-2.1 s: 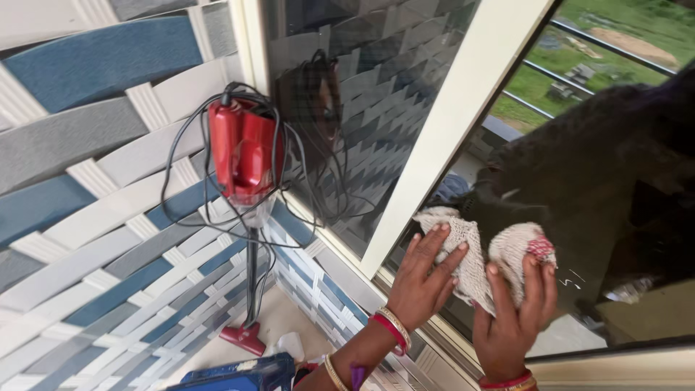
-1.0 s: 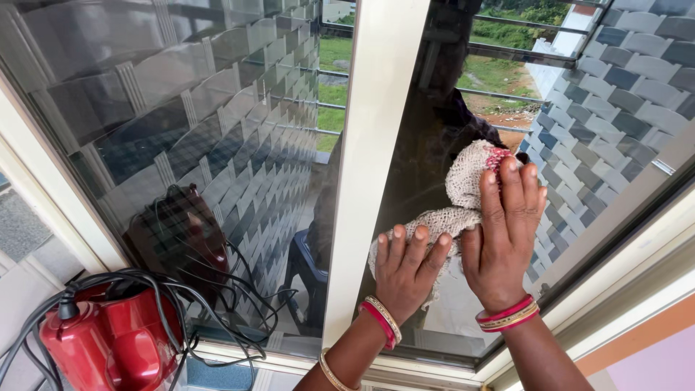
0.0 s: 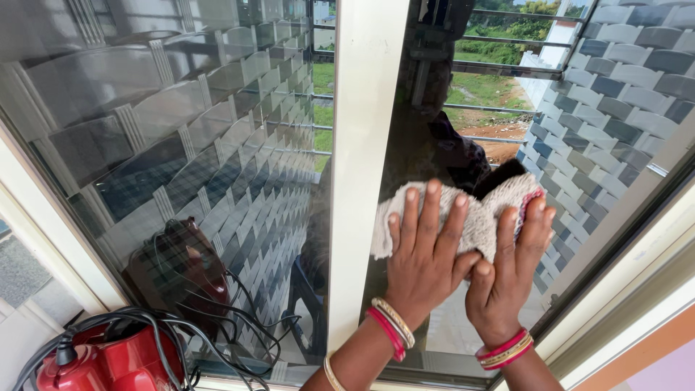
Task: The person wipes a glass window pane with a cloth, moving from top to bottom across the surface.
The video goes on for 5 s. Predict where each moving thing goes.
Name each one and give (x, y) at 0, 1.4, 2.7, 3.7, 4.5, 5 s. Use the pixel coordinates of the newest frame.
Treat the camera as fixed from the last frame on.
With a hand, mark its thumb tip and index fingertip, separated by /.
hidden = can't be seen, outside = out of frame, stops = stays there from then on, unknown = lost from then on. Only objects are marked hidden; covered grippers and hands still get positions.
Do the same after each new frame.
beige knitted cloth with red patch: (469, 222) (467, 237) (473, 177) (483, 191) (505, 185) (478, 273)
left hand: (474, 250)/(456, 199) (471, 265)/(450, 215) (476, 202)/(443, 148) (483, 220)/(448, 160) (515, 217)/(487, 157) (488, 295)/(464, 249)
right hand: (484, 256)/(510, 208) (480, 269)/(490, 238) (492, 203)/(507, 173) (505, 217)/(510, 185) (535, 211)/(540, 181) (503, 294)/(504, 271)

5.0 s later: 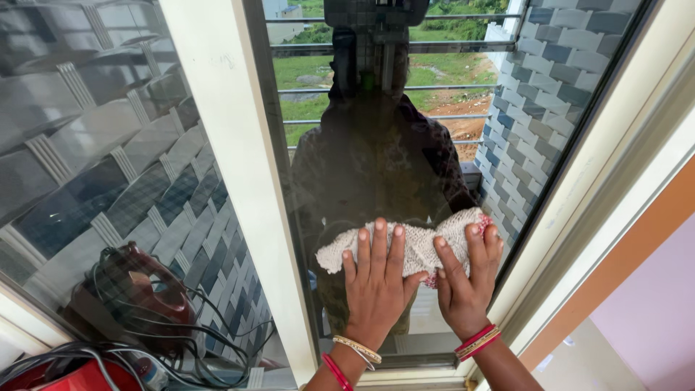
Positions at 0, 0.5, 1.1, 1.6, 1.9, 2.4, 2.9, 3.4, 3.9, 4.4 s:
beige knitted cloth with red patch: (415, 248) (429, 231) (463, 164) (446, 246) (483, 153) (446, 244) (461, 219) (427, 317) (456, 209) (425, 306)
left hand: (427, 268)/(397, 226) (439, 253)/(406, 209) (476, 195)/(440, 138) (456, 264)/(431, 225) (493, 185)/(465, 127) (457, 263)/(436, 226) (468, 249)/(443, 204) (431, 336)/(417, 307) (461, 238)/(436, 193) (429, 324)/(411, 294)
right hand: (443, 265)/(438, 242) (455, 248)/(455, 223) (497, 186)/(497, 152) (470, 263)/(471, 237) (515, 180)/(520, 142) (469, 262)/(472, 236) (484, 242)/(489, 213) (444, 335)/(447, 315) (486, 231)/(490, 202) (444, 321)/(447, 302)

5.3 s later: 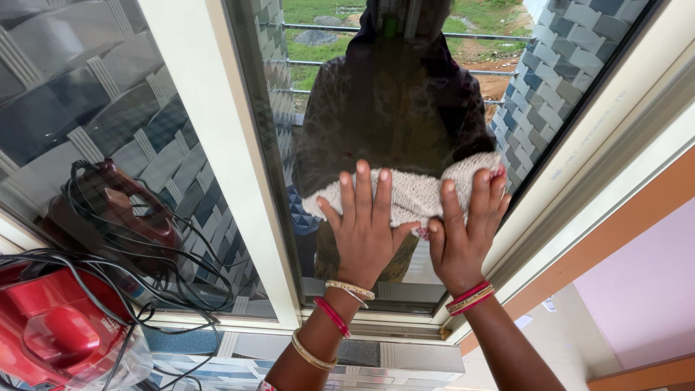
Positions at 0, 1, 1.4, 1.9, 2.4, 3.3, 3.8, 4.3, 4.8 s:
beige knitted cloth with red patch: (410, 194) (417, 132) (388, 253) (407, 126) (374, 241) (389, 173) (381, 222) (393, 96) (373, 204)
left hand: (417, 220)/(381, 173) (427, 160)/(382, 104) (394, 270)/(368, 236) (415, 156)/(372, 98) (382, 258)/(350, 223) (387, 193)/(348, 142) (383, 236)/(346, 199) (398, 122)/(349, 48) (371, 222)/(338, 179)
right hand: (433, 218)/(445, 184) (442, 160)/(449, 118) (402, 272)/(406, 250) (438, 153)/(440, 116) (396, 261)/(396, 239) (413, 198)/(415, 165) (403, 235)/(398, 214) (419, 127)/(422, 81) (389, 229)/(391, 201)

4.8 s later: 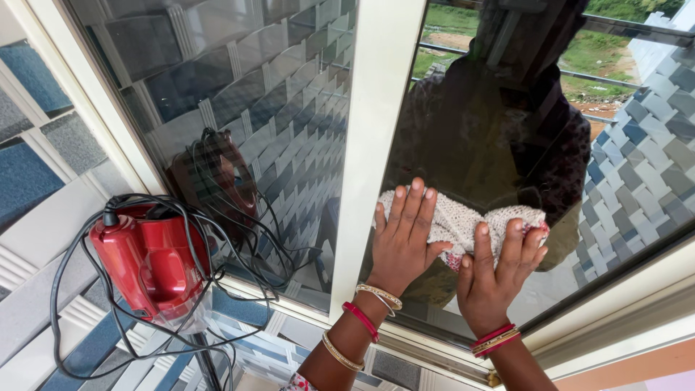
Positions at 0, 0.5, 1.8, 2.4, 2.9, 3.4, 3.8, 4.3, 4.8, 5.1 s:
beige knitted cloth with red patch: (458, 225) (423, 275) (418, 292) (461, 227) (441, 284) (449, 274) (489, 222) (439, 307) (505, 244) (518, 241)
left hand: (451, 242)/(429, 191) (419, 288)/(404, 254) (411, 303)/(397, 271) (451, 243)/(434, 199) (434, 297)/(422, 262) (444, 286)/(431, 249) (479, 240)/(462, 189) (430, 316)/(425, 287) (495, 261)/(483, 216) (499, 260)/(488, 211)
right hand: (468, 254)/(479, 226) (430, 301)/(439, 281) (420, 311)/(431, 290) (461, 258)/(491, 230) (449, 306)/(466, 288) (457, 294)/(478, 275) (489, 250)/(536, 224) (447, 323)/(463, 308) (506, 271)/(550, 253) (516, 271)/(577, 251)

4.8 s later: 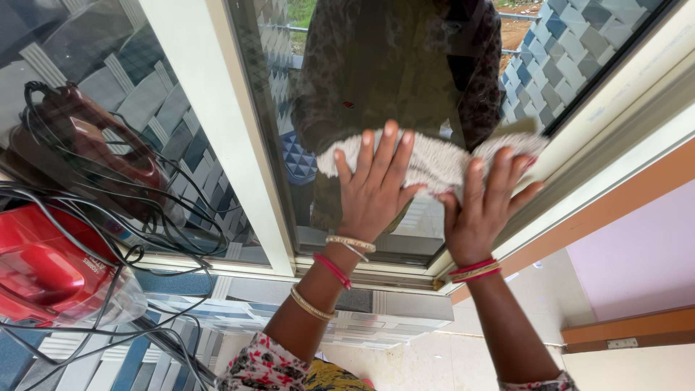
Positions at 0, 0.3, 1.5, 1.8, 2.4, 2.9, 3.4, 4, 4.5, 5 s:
beige knitted cloth with red patch: (434, 162) (446, 154) (450, 163) (409, 234) (422, 206) (404, 219) (387, 225) (390, 194) (376, 222) (393, 134)
left hand: (427, 182)/(407, 135) (431, 180)/(411, 128) (435, 185)/(413, 136) (398, 247)/(391, 217) (410, 219)/(401, 187) (393, 233)/(382, 202) (377, 235)/(367, 210) (377, 210)/(359, 176) (368, 232)/(347, 208) (366, 154)/(340, 118)
right hand: (440, 190)/(478, 160) (449, 187)/(502, 151) (459, 188)/(509, 153) (422, 248)/(445, 228) (433, 221)/(463, 198) (419, 235)/(437, 214) (402, 239)/(416, 217) (411, 206)/(406, 190) (393, 230)/(385, 217) (395, 164)/(395, 139)

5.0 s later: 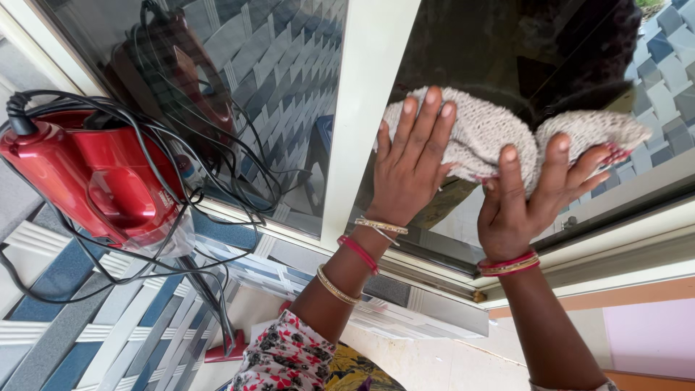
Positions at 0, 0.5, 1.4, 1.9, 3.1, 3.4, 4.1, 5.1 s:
beige knitted cloth with red patch: (500, 141) (401, 234) (470, 147) (440, 190) (421, 203) (459, 167) (398, 246) (467, 170)
left hand: (456, 154)/(446, 109) (385, 246)/(373, 221) (431, 181)/(403, 135) (405, 210)/(389, 172) (408, 227)/(380, 186) (440, 197)/(426, 148) (391, 260)/(385, 234) (433, 195)/(419, 143)
right hand: (490, 174)/(503, 148) (418, 251)/(402, 236) (485, 175)/(470, 145) (448, 207)/(435, 190) (445, 221)/(433, 201) (473, 195)/(447, 172) (420, 264)/(397, 249) (480, 197)/(462, 175)

